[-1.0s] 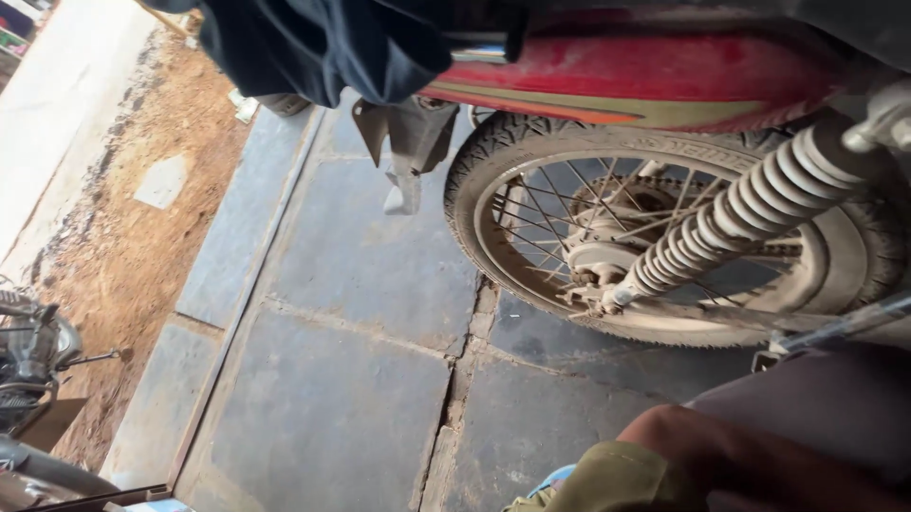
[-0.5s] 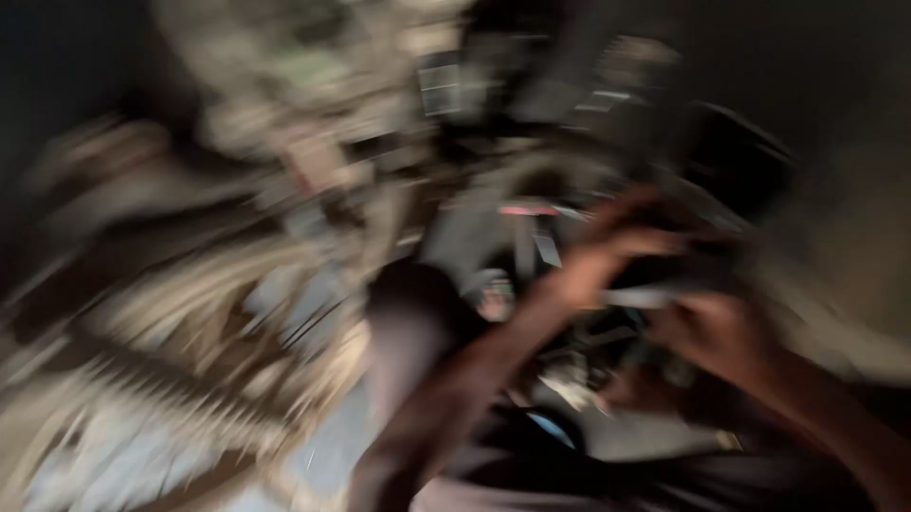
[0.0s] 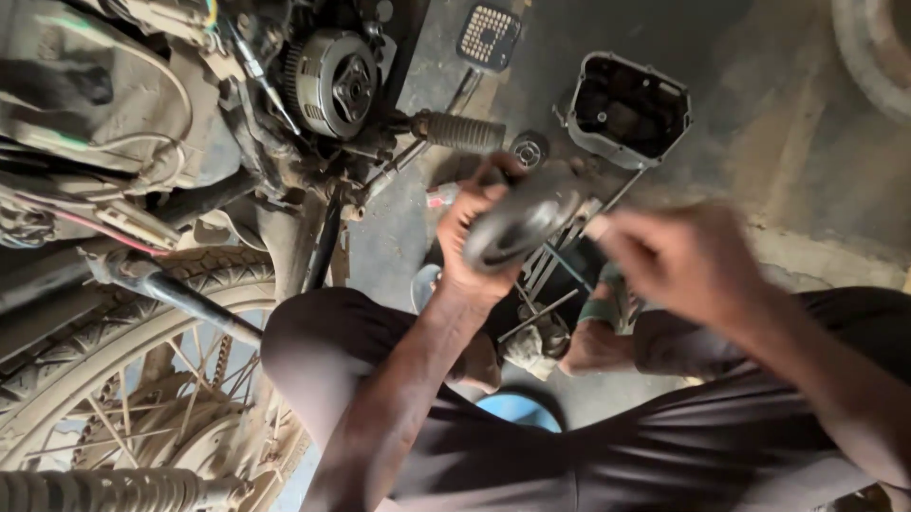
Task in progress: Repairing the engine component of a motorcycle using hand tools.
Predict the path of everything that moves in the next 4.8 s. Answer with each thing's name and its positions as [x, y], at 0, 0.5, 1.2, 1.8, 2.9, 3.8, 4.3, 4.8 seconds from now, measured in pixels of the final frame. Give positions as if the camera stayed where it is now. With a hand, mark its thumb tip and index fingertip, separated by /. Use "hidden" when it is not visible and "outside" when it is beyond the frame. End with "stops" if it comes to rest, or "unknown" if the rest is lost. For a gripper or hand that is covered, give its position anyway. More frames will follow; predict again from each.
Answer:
round metal clutch plate assembly: [521, 216] [501, 224] [552, 245] [564, 233] [543, 207] [526, 199] [536, 205] [538, 204]
red-handled screwdriver: hidden [632, 355] [637, 412] [667, 363] [654, 338] [664, 308] [673, 322] [675, 339]
left hand: [496, 196]/[517, 181] [466, 206]/[486, 185] [526, 220]/[532, 188] [544, 203]/[544, 182] [519, 183]/[528, 165] [504, 175]/[513, 164] [518, 175]/[525, 164] [523, 177]/[530, 169]
right hand: [598, 241]/[607, 250] [565, 277]/[536, 298] [531, 312]/[514, 309] [567, 252]/[562, 268] [552, 219]/[545, 242] [572, 209]/[570, 220] [558, 218]/[547, 244] [536, 263]/[543, 276]

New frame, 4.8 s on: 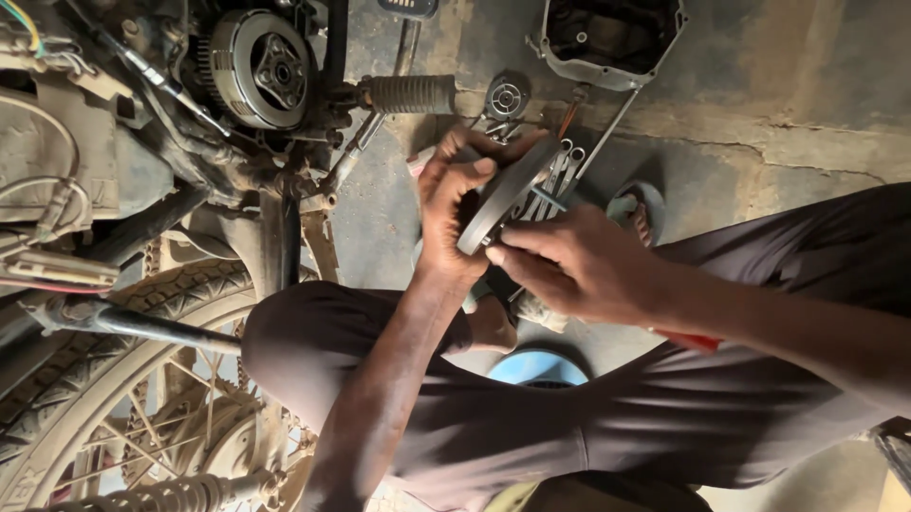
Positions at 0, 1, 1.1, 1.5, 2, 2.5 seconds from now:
red-handled screwdriver: [658, 324] [688, 285] [672, 309] [710, 299] [708, 284] [755, 290]
right hand: [504, 258]/[516, 269] [565, 171]/[542, 197] [539, 228]/[522, 246] [553, 187]/[553, 183] [563, 173]/[545, 192] [571, 186]/[538, 205]

